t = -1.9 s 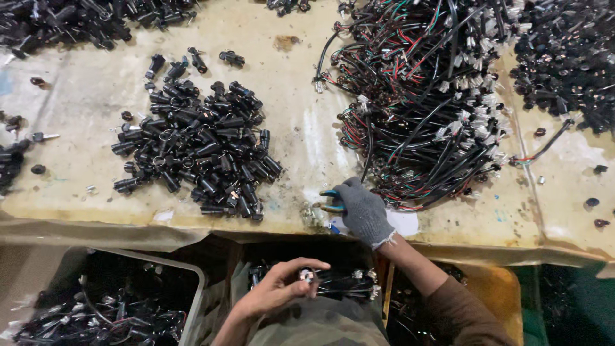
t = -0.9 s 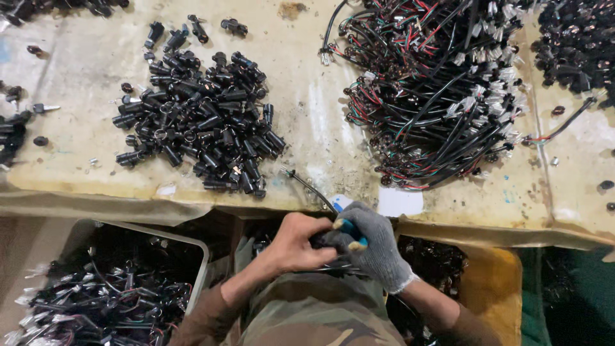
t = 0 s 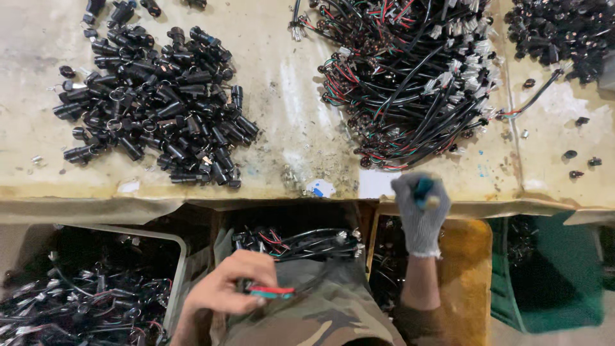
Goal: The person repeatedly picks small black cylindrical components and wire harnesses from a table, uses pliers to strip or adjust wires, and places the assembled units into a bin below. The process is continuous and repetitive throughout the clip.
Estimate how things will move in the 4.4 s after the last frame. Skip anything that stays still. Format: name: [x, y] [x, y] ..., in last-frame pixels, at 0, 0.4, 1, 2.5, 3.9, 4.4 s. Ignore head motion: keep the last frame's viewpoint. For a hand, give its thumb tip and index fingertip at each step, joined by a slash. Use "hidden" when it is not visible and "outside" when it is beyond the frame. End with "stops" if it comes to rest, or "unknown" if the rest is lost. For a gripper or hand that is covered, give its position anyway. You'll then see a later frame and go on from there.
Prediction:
blue and yellow handled pliers: [424, 192] [436, 160] [323, 183] [326, 244] [309, 99] [306, 162]
black wire harness: [312, 281] [305, 244] hidden hidden hidden hidden
black cylindrical switch body: hidden hidden [246, 106] [305, 249] hidden hidden
black wire harness: hidden hidden [367, 130] [280, 190] [306, 239] hidden
left hand: [263, 306]/[277, 294] [270, 259]/[276, 231] [256, 113]/[253, 93] [320, 261]/[316, 250] [275, 268]/[279, 245] [246, 106]/[236, 90]
right hand: [398, 175]/[404, 178] [423, 147]/[423, 142] [321, 189]/[321, 167] [314, 256]/[310, 236] [309, 95]/[316, 94] [301, 165]/[305, 158]

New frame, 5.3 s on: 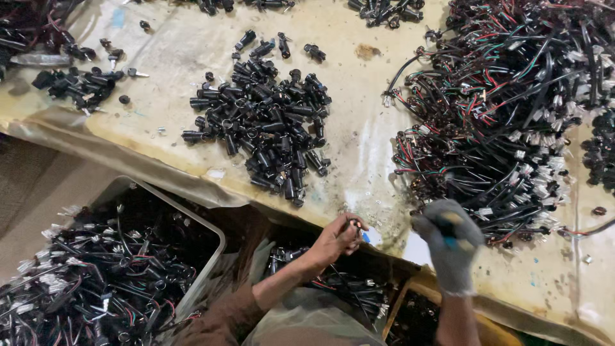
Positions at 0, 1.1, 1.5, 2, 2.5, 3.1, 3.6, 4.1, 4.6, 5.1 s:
blue and yellow handled pliers: [449, 231] [432, 285] [406, 292] [385, 197] [379, 219] [384, 215] [432, 280] [428, 276] [379, 263] [403, 277]
black cylindrical switch body: [354, 228] [353, 290] [348, 302] hidden hidden hidden hidden hidden hidden hidden
black wire harness: [444, 187] [375, 232] [375, 239] [333, 291] hidden hidden hidden hidden hidden hidden
black cylindrical switch body: hidden hidden hidden hidden hidden [349, 230] [344, 243] [343, 253] [347, 258] [350, 273]
black wire harness: hidden hidden hidden hidden hidden hidden [449, 190] [429, 226] [390, 218] [389, 229]
left hand: [354, 229]/[362, 231] [361, 301]/[365, 282] [363, 316]/[364, 301] [288, 295]/[296, 277] [314, 163]/[317, 151] [340, 222]/[357, 232] [344, 238]/[348, 241] [358, 266]/[359, 256] [355, 273]/[355, 257] [358, 286]/[354, 277]
right hand: [416, 216]/[423, 220] [419, 290]/[405, 287] [394, 297]/[379, 299] [388, 203]/[395, 190] [380, 224]/[380, 206] [378, 217]/[382, 209] [402, 267]/[410, 260] [388, 267]/[399, 260] [362, 261]/[371, 247] [371, 281]/[383, 273]

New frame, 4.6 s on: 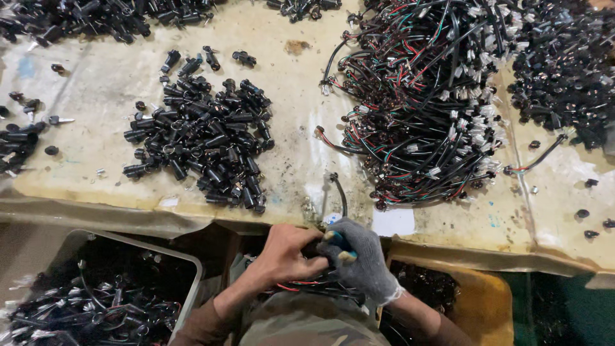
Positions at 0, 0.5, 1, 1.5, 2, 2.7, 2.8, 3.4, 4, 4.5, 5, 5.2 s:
blue and yellow handled pliers: [339, 245] [360, 253] [385, 273] [331, 132] [329, 203] [340, 203] [363, 203] [369, 271] [395, 263] [384, 209] [353, 164] [401, 171]
black cylindrical switch body: [312, 248] [318, 262] [332, 288] hidden hidden hidden hidden hidden hidden hidden hidden hidden
black wire harness: [343, 200] [343, 211] [350, 224] [321, 286] hidden hidden hidden hidden hidden hidden hidden hidden
black cylindrical switch body: hidden hidden hidden hidden hidden [307, 204] [307, 217] [321, 266] [335, 292] [296, 288] hidden hidden
black wire harness: [346, 150] [346, 150] [346, 150] [359, 164] [370, 176] [377, 181] [364, 173] [342, 212] [327, 228] [330, 252] hidden hidden
left hand: [323, 261]/[320, 245] [328, 272]/[322, 265] [352, 299]/[351, 281] [279, 298]/[290, 274] [275, 137]/[261, 134] [328, 216]/[310, 195] [322, 229]/[314, 211] [332, 278]/[333, 267] [346, 299]/[335, 286] [308, 304]/[320, 292] [294, 271]/[302, 249] [261, 178]/[266, 159]
right hand: [323, 247]/[329, 232] [331, 265]/[342, 254] [367, 273]/[359, 279] [323, 139]/[336, 140] [324, 207]/[329, 195] [332, 207]/[338, 200] [344, 209]/[351, 206] [343, 267]/[350, 257] [416, 272]/[380, 276] [361, 207]/[362, 214] [334, 170]/[346, 168] [395, 152]/[385, 154]

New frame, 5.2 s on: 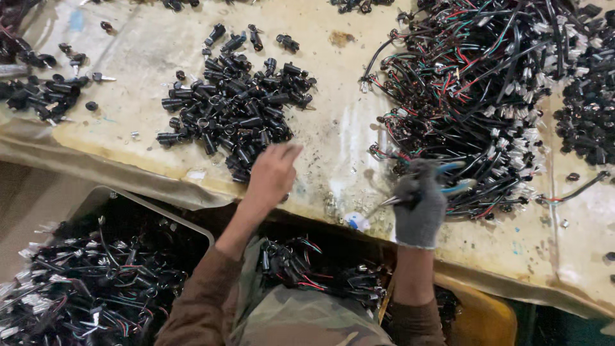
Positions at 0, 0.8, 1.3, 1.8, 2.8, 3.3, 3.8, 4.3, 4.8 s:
blue and yellow handled pliers: [437, 183] [355, 210] [386, 210] [359, 237] [402, 212] [389, 173] [351, 202] [370, 199] [363, 268]
black cylindrical switch body: hidden [339, 218] [340, 232] [329, 241] [321, 290] hidden hidden hidden hidden
black wire harness: [408, 161] [396, 168] [387, 172] [329, 203] [346, 251] hidden hidden hidden hidden
black cylindrical switch body: hidden hidden hidden hidden hidden hidden [305, 185] [320, 220] [338, 269]
black wire harness: hidden hidden hidden hidden hidden hidden [409, 193] [388, 200] [364, 207]
left hand: [291, 168]/[300, 150] [352, 233]/[349, 209] [344, 219]/[349, 227] [341, 256]/[343, 238] [326, 309]/[332, 294] [298, 200]/[287, 193] [313, 193]/[301, 175] [321, 212]/[330, 218] [348, 283]/[352, 266]
right hand: [434, 163]/[423, 164] [351, 210]/[355, 198] [362, 211]/[374, 205] [341, 238]/[349, 230] [377, 213]/[378, 223] [365, 174]/[365, 175] [352, 213]/[354, 195] [360, 202]/[364, 199] [354, 278]/[349, 261]

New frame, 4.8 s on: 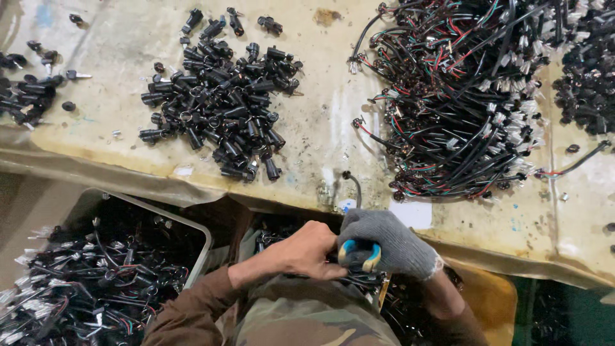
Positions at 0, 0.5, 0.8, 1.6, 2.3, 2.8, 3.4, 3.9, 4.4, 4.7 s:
blue and yellow handled pliers: [358, 255] [354, 234] [419, 252] [368, 121] [347, 187] [360, 184] [354, 230] [416, 256] [407, 125] [418, 147]
black cylindrical switch body: [333, 256] [327, 244] [351, 279] hidden hidden hidden hidden hidden hidden hidden
black wire harness: [357, 192] [358, 190] [381, 212] [337, 264] hidden hidden hidden hidden hidden hidden
black cylindrical switch body: hidden hidden hidden hidden [271, 140] [322, 217] [326, 234] [348, 274] hidden hidden
black wire harness: hidden hidden hidden hidden [405, 179] [378, 182] [341, 185] [369, 212] [340, 279] hidden
left hand: [344, 269]/[348, 252] [338, 261]/[329, 247] [357, 285]/[350, 269] [302, 271]/[318, 254] [285, 149]/[281, 129] [323, 210]/[332, 215] [336, 247]/[335, 234] [362, 289]/[361, 270] [308, 279]/[324, 262] [293, 231]/[308, 213]
right hand: [349, 265]/[343, 248] [338, 236]/[347, 228] [427, 247]/[406, 257] [355, 129]/[370, 128] [352, 196]/[352, 178] [351, 188]/[357, 177] [340, 228]/[347, 218] [415, 256]/[388, 265] [390, 127]/[411, 134] [399, 149]/[406, 144]

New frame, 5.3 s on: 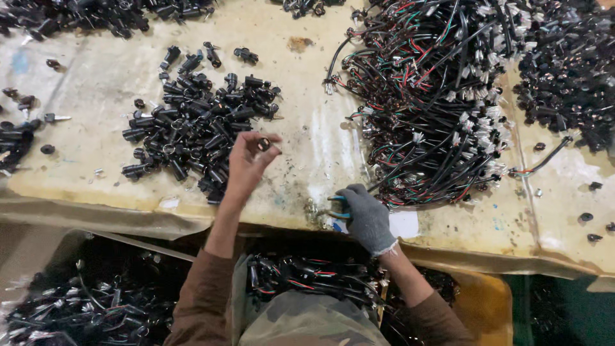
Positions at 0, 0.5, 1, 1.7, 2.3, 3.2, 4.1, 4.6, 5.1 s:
blue and yellow handled pliers: [340, 207] [348, 200] [346, 240] [394, 269] [434, 146] [340, 198] [341, 230] [402, 240] [418, 168]
black cylindrical switch body: [260, 145] [312, 233] [320, 252] [335, 278] hidden hidden hidden hidden hidden
black wire harness: [392, 173] [395, 167] [310, 199] [353, 220] [322, 278] hidden hidden hidden hidden
black cylindrical switch body: hidden hidden hidden hidden hidden [299, 199] [318, 242] [342, 278] [271, 285]
black wire harness: hidden hidden hidden hidden hidden [359, 154] [310, 191] [328, 218] [338, 266]
left hand: [275, 150]/[265, 140] [309, 225]/[321, 233] [334, 268]/[334, 255] [356, 290]/[357, 271] [275, 248]/[300, 229] [301, 213]/[300, 192] [329, 253]/[325, 240] [352, 290]/[348, 271] [274, 304]/[292, 297]
right hand: [348, 214]/[340, 195] [340, 203]/[348, 196] [321, 258]/[326, 239] [384, 277]/[368, 282] [418, 146]/[421, 149] [337, 208]/[341, 190] [318, 245]/[321, 230] [409, 263]/[387, 265] [389, 167]/[398, 168]

